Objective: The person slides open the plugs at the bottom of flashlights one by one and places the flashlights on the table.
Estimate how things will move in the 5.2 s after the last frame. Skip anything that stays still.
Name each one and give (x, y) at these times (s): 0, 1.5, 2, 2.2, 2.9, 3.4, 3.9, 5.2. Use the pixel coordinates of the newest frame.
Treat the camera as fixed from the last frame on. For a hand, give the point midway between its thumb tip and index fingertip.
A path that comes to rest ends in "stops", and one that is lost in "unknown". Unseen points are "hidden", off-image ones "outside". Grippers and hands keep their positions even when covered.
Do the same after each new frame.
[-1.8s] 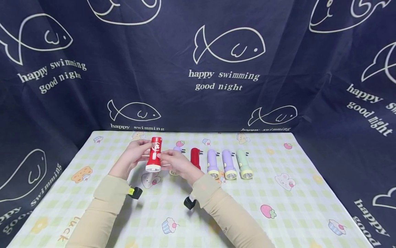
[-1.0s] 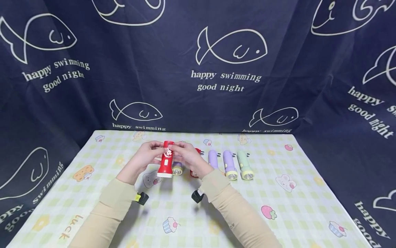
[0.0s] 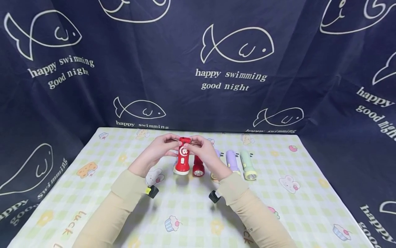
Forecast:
red flashlight with white rim and logo: (183, 156) (196, 153) (197, 153) (197, 154) stops
left hand: (184, 142) (197, 145) (197, 144) (197, 143) (198, 144) (199, 144) (199, 144) (200, 147)
right hand: (189, 144) (201, 145) (201, 146) (201, 147) (201, 148) (201, 148) (202, 148) (200, 151)

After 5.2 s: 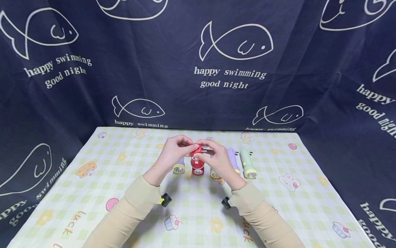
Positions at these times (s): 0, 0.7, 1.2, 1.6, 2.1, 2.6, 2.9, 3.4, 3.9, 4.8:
red flashlight with white rim and logo: (197, 156) (198, 154) (199, 153) (200, 152) (200, 154) (198, 154) (196, 151) (193, 147) (192, 145) (180, 140)
left hand: (199, 146) (198, 140) (200, 144) (202, 149) (201, 151) (199, 149) (197, 147) (194, 143) (191, 143) (180, 145)
right hand: (199, 149) (202, 145) (204, 143) (206, 140) (205, 141) (206, 142) (203, 147) (201, 151) (199, 149) (187, 144)

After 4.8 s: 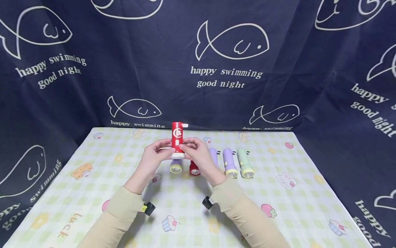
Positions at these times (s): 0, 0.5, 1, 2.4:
red flashlight with white rim and logo: (177, 140) (169, 140) (164, 143) (157, 157)
left hand: (177, 145) (168, 144) (163, 146) (155, 158)
right hand: (184, 144) (177, 144) (171, 148) (160, 162)

